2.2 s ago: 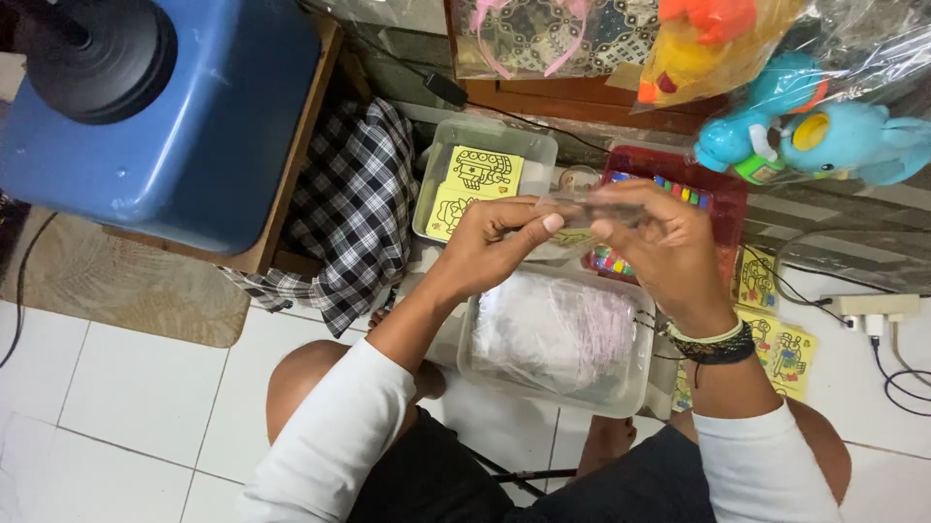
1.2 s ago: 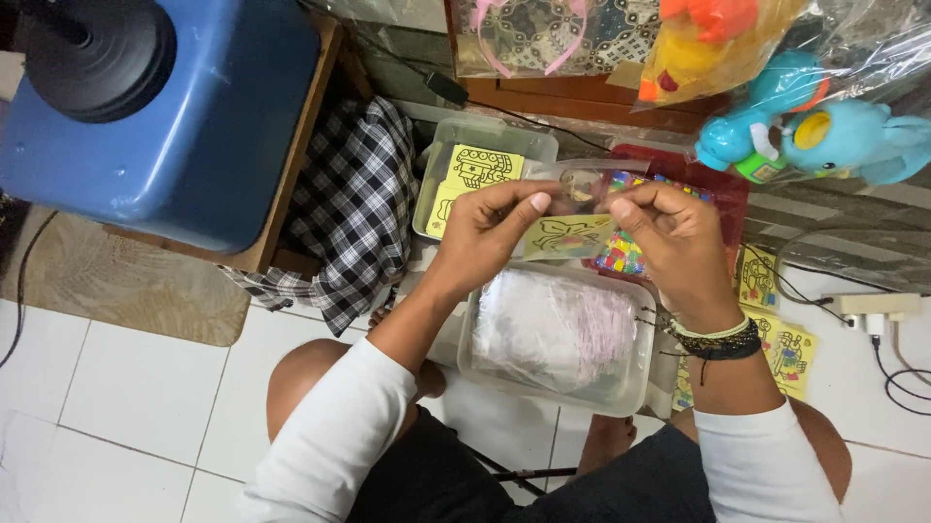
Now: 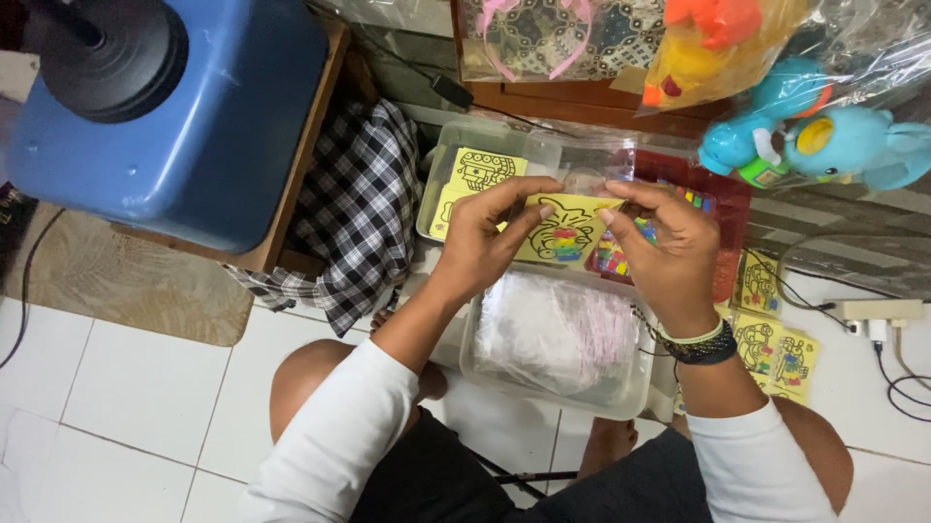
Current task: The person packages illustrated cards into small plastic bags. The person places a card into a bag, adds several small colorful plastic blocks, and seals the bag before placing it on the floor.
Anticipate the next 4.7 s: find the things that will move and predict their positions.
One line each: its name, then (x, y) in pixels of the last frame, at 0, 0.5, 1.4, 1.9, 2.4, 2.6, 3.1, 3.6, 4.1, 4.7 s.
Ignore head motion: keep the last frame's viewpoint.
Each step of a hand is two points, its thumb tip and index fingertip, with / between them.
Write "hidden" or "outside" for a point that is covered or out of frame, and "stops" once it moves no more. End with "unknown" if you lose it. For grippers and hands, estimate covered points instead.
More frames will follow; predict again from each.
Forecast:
bagged yellow card with leafy cartoon drawing and colored blocks: (561, 231) (558, 227) (558, 230) (562, 235) (552, 237) (549, 235) (567, 232) (593, 217) (887, 362) (773, 343)
left hand: (549, 209)/(560, 185) (546, 204)/(554, 177) (546, 207)/(547, 173) (553, 216)/(562, 187) (540, 218)/(548, 202) (540, 217)/(538, 206) (534, 209)/(536, 201) (557, 214)/(555, 197) (522, 329)/(534, 288) (498, 376)/(515, 325)
right hand: (598, 212)/(608, 187) (600, 211)/(621, 174) (611, 209)/(643, 153) (592, 220)/(601, 195) (586, 227)/(591, 212) (584, 224)/(593, 219) (598, 223)/(608, 201) (637, 212)/(653, 195) outside (818, 352)/(823, 348)

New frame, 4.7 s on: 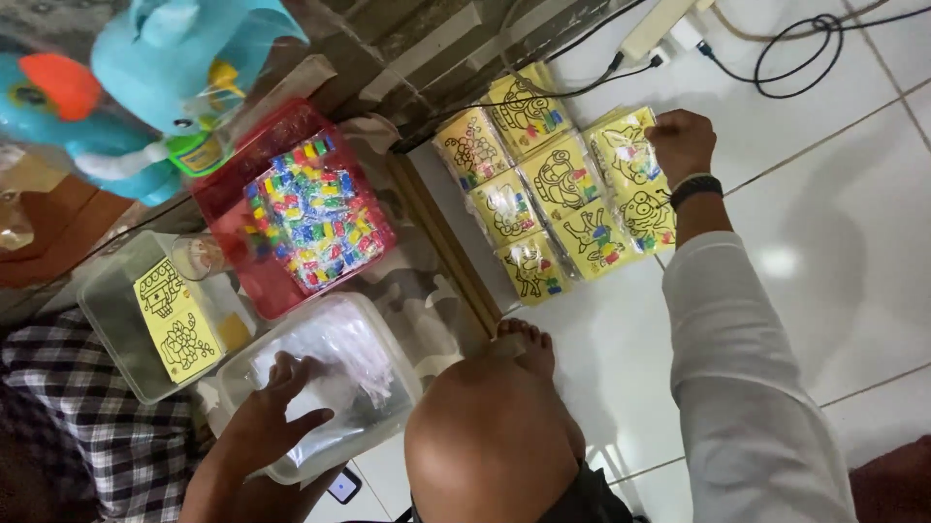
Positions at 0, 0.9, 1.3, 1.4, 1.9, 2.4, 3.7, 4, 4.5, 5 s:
bagged yellow card with leafy cartoon drawing and colored blocks: (630, 150) (619, 145) (615, 160) stops
yellow card with flower drawing: (186, 346) (186, 346) (186, 346) (186, 346) (186, 346) (186, 346) (186, 346) (188, 337) (192, 321) (214, 321)
small clear plastic bag: hidden hidden hidden hidden (262, 372) (192, 363) outside outside outside outside
left hand: (323, 421)/(318, 363) (323, 406)/(310, 348) (309, 356)/(297, 332) (314, 354)/(305, 331) (250, 374)/(256, 367) (194, 386)/(210, 376) (18, 366)/(7, 359) outside outside outside
right hand: (652, 135)/(655, 127) (618, 137)/(626, 121) (332, 172)/(304, 131) (204, 266)/(144, 230) (267, 368)/(259, 358) (187, 335)/(177, 327) (209, 315)/(204, 277) (222, 314)/(214, 267) (206, 285)/(215, 276) (226, 280)/(230, 281)

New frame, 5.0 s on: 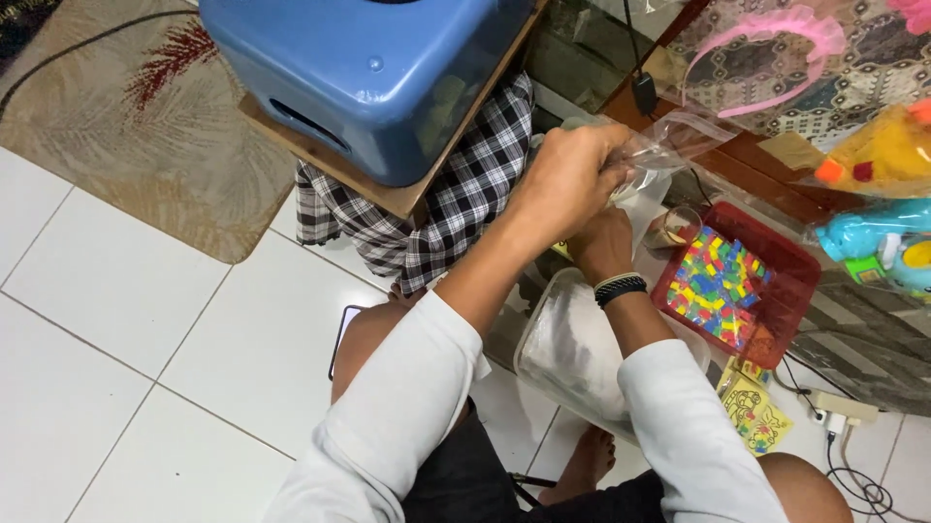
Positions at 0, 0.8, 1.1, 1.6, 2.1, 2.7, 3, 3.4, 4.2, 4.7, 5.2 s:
yellow card with flower drawing: (563, 247) (736, 269) (898, 292) (830, 293) (768, 292) (708, 325) (696, 326) (699, 322) (688, 304) (685, 275) (706, 279)
small clear plastic bag: (659, 151) (671, 196) (696, 275) (709, 307) (719, 295) (732, 305) (730, 300) (732, 305) (711, 292) (694, 257) (713, 259)
left hand: (626, 171)/(631, 163) (654, 214)/(650, 198) (681, 284)/(684, 272) (703, 316)/(712, 301) (694, 303)/(698, 289) (705, 307)/(711, 298) (710, 305)/(724, 294) (712, 306)/(725, 295) (659, 301)/(671, 286) (658, 273)/(665, 258) (675, 274)/(673, 267)
right hand: (581, 228)/(582, 231) (738, 287)/(809, 236) (898, 319)/(926, 314) (853, 311)/(855, 302) (805, 309)/(826, 303) (732, 333)/(747, 319) (752, 310)/(770, 295) (735, 323)/(763, 293) (745, 318)/(755, 310) (729, 330)/(737, 304) (822, 303)/(831, 292)

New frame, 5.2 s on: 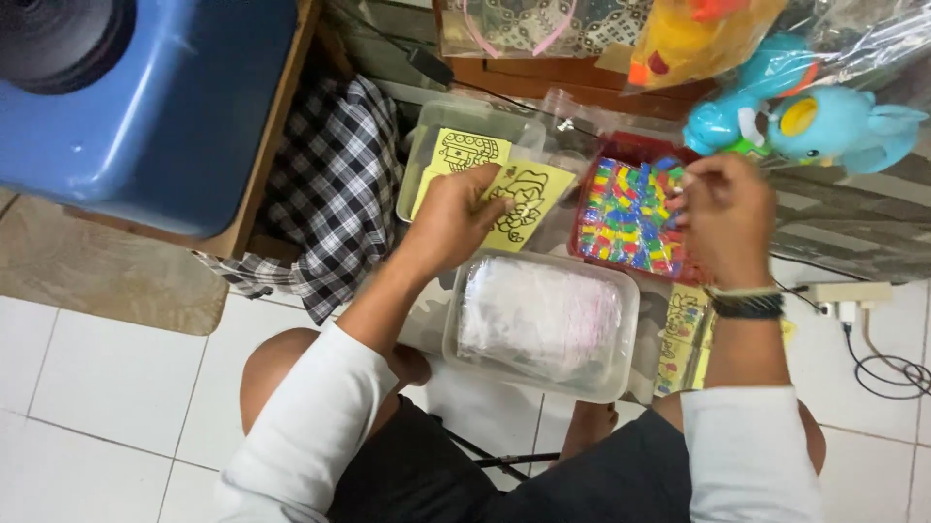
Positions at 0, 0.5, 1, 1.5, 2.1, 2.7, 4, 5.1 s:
yellow card with flower drawing: (522, 203) (562, 215) (563, 223) (521, 158) (497, 135) (508, 135) (561, 220) (558, 225)
small clear plastic bag: (535, 180) (580, 198) (573, 210) (528, 139) (503, 106) (513, 111) (572, 209) (565, 204)
strip of small colorful blocks: (671, 171) (652, 183) (578, 220) (541, 163) (508, 141) (517, 142) (574, 232) hidden
left hand: (507, 206)/(503, 200) (536, 219)/(543, 199) (542, 227)/(551, 215) (512, 169)/(516, 149) (481, 147)/(481, 106) (492, 146)/(497, 113) (550, 231)/(559, 210) (544, 207)/(550, 203)
right hand: (689, 184)/(692, 171) (682, 188)/(671, 173) (614, 213)/(612, 185) (626, 175)/(626, 167) (602, 159)/(630, 126) (610, 144)/(614, 138) (599, 202)/(601, 195) (596, 225)/(598, 218)

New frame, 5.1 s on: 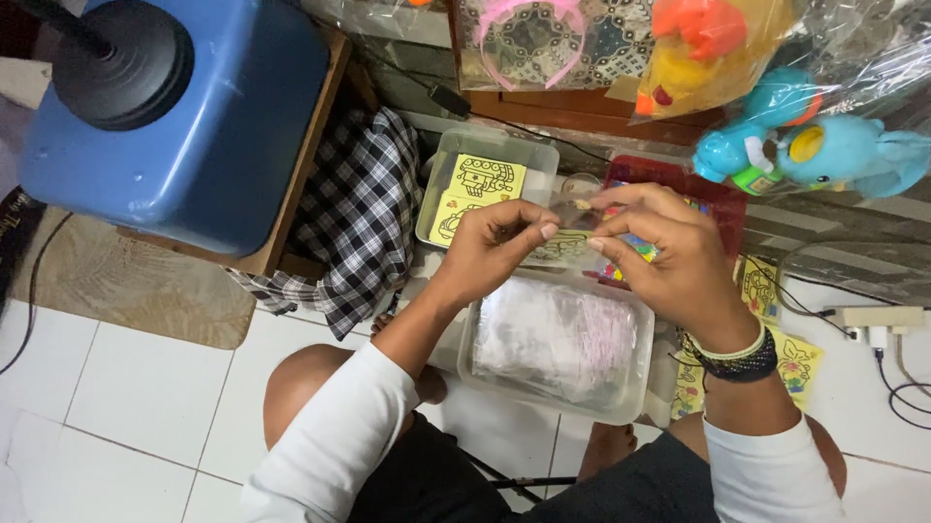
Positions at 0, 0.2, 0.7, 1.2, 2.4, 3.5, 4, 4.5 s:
yellow card with flower drawing: (563, 248) (558, 244) (549, 248) (558, 254) (541, 235) (549, 231) (666, 239) (901, 398)
small clear plastic bag: (569, 230) (564, 225) (558, 230) (565, 235) (544, 230) (549, 229) (666, 238) (901, 398)
strip of small colorful blocks: hidden hidden (541, 268) (552, 284) (533, 254) (558, 266) (671, 280) (882, 423)
left hand: (550, 232)/(555, 228) (539, 223)/(547, 221) (541, 212)/(548, 206) (555, 232)/(556, 168) (528, 220)/(536, 202) (515, 215)/(511, 208) (564, 263)/(560, 239) (503, 364)/(512, 338)
right hand: (597, 248)/(599, 242) (597, 236)/(646, 143) (594, 218)/(592, 246) (613, 206)/(595, 215) (575, 226)/(578, 210) (585, 215)/(595, 199) (723, 235)/(739, 219) outside

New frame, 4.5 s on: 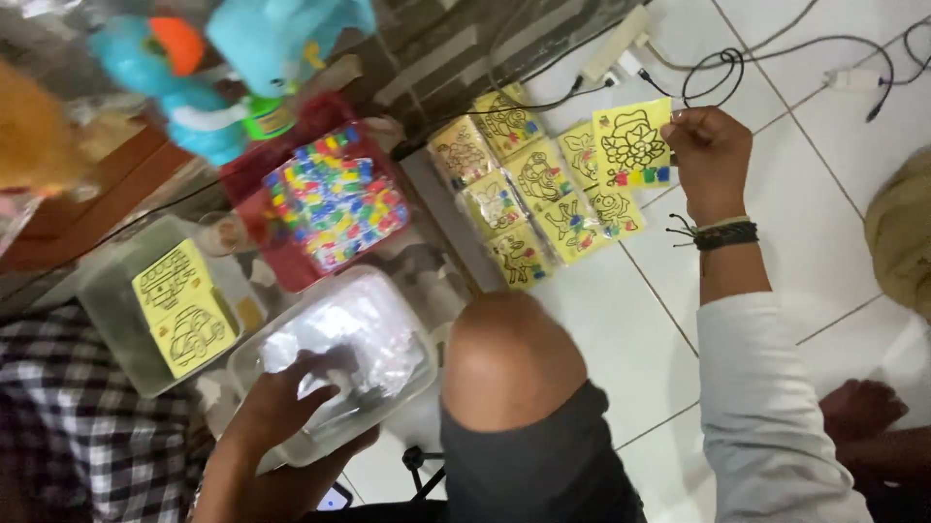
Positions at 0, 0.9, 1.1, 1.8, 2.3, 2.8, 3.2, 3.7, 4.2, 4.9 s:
yellow card with flower drawing: (633, 144) (588, 158) (594, 164) (600, 151) stops
small clear plastic bag: (633, 144) (588, 158) (594, 164) (600, 151) stops
strip of small colorful blocks: (640, 176) (598, 183) (600, 190) (591, 189) (591, 189) (591, 189) (591, 189) (591, 189) (591, 189) hidden
small clear plastic bag: hidden hidden hidden hidden hidden (362, 354) (286, 376) (142, 335) (177, 328) outside
left hand: (330, 396)/(331, 364) (353, 436)/(354, 373) (369, 439)/(366, 393) (332, 364)/(328, 349) (369, 348)/(358, 336) (356, 361)/(355, 360) (279, 393)/(243, 339) (153, 351)/(154, 346) (183, 358)/(185, 347) outside
right hand: (668, 131)/(672, 123) (617, 138)/(622, 130) (616, 150)/(622, 139) (614, 252)/(608, 242) (324, 332)/(302, 320) (384, 354)/(361, 317) (289, 361)/(284, 353) (125, 314)/(126, 289) (183, 337)/(186, 332) (156, 344)/(154, 309)

